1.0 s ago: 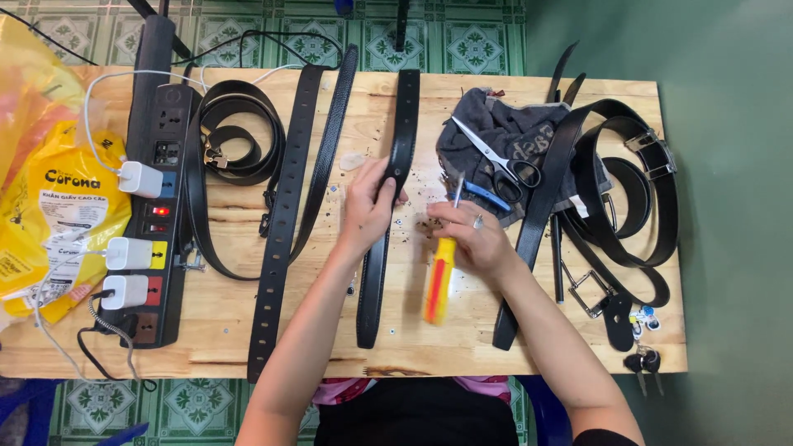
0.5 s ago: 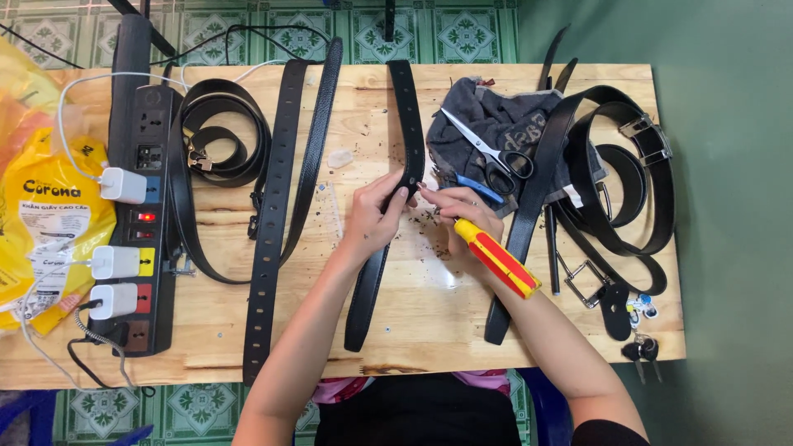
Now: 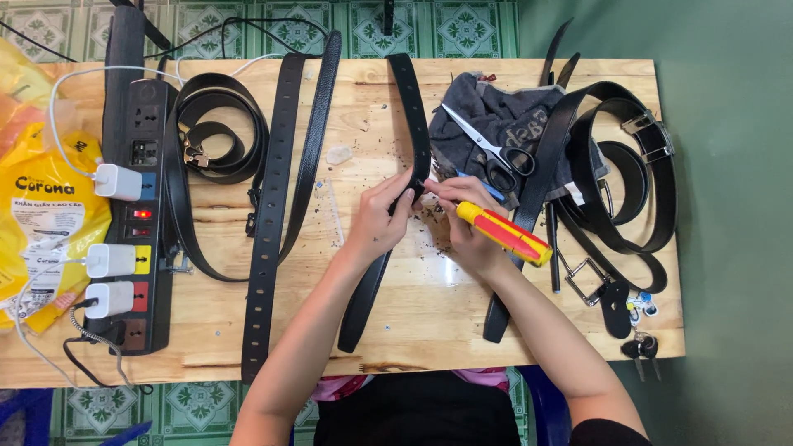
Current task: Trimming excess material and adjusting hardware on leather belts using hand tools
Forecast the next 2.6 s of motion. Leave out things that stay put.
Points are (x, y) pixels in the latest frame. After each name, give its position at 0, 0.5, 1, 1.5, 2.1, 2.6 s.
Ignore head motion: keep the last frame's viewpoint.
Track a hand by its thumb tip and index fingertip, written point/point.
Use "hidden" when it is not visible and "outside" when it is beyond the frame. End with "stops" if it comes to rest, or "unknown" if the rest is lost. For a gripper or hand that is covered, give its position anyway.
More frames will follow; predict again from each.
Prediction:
yellow and red screwdriver: (484, 223) (451, 232) (441, 213) (434, 232) (426, 245) (419, 232)
left hand: (409, 188)/(424, 163) (408, 185)/(417, 157) (414, 189)/(427, 165) (402, 191)/(401, 130) (414, 204)/(425, 165) (407, 202)/(424, 173)
right hand: (442, 194)/(438, 197) (418, 241)/(445, 208) (433, 219)/(435, 218) (424, 234)/(423, 234) (413, 252)/(416, 258) (407, 238)/(409, 238)

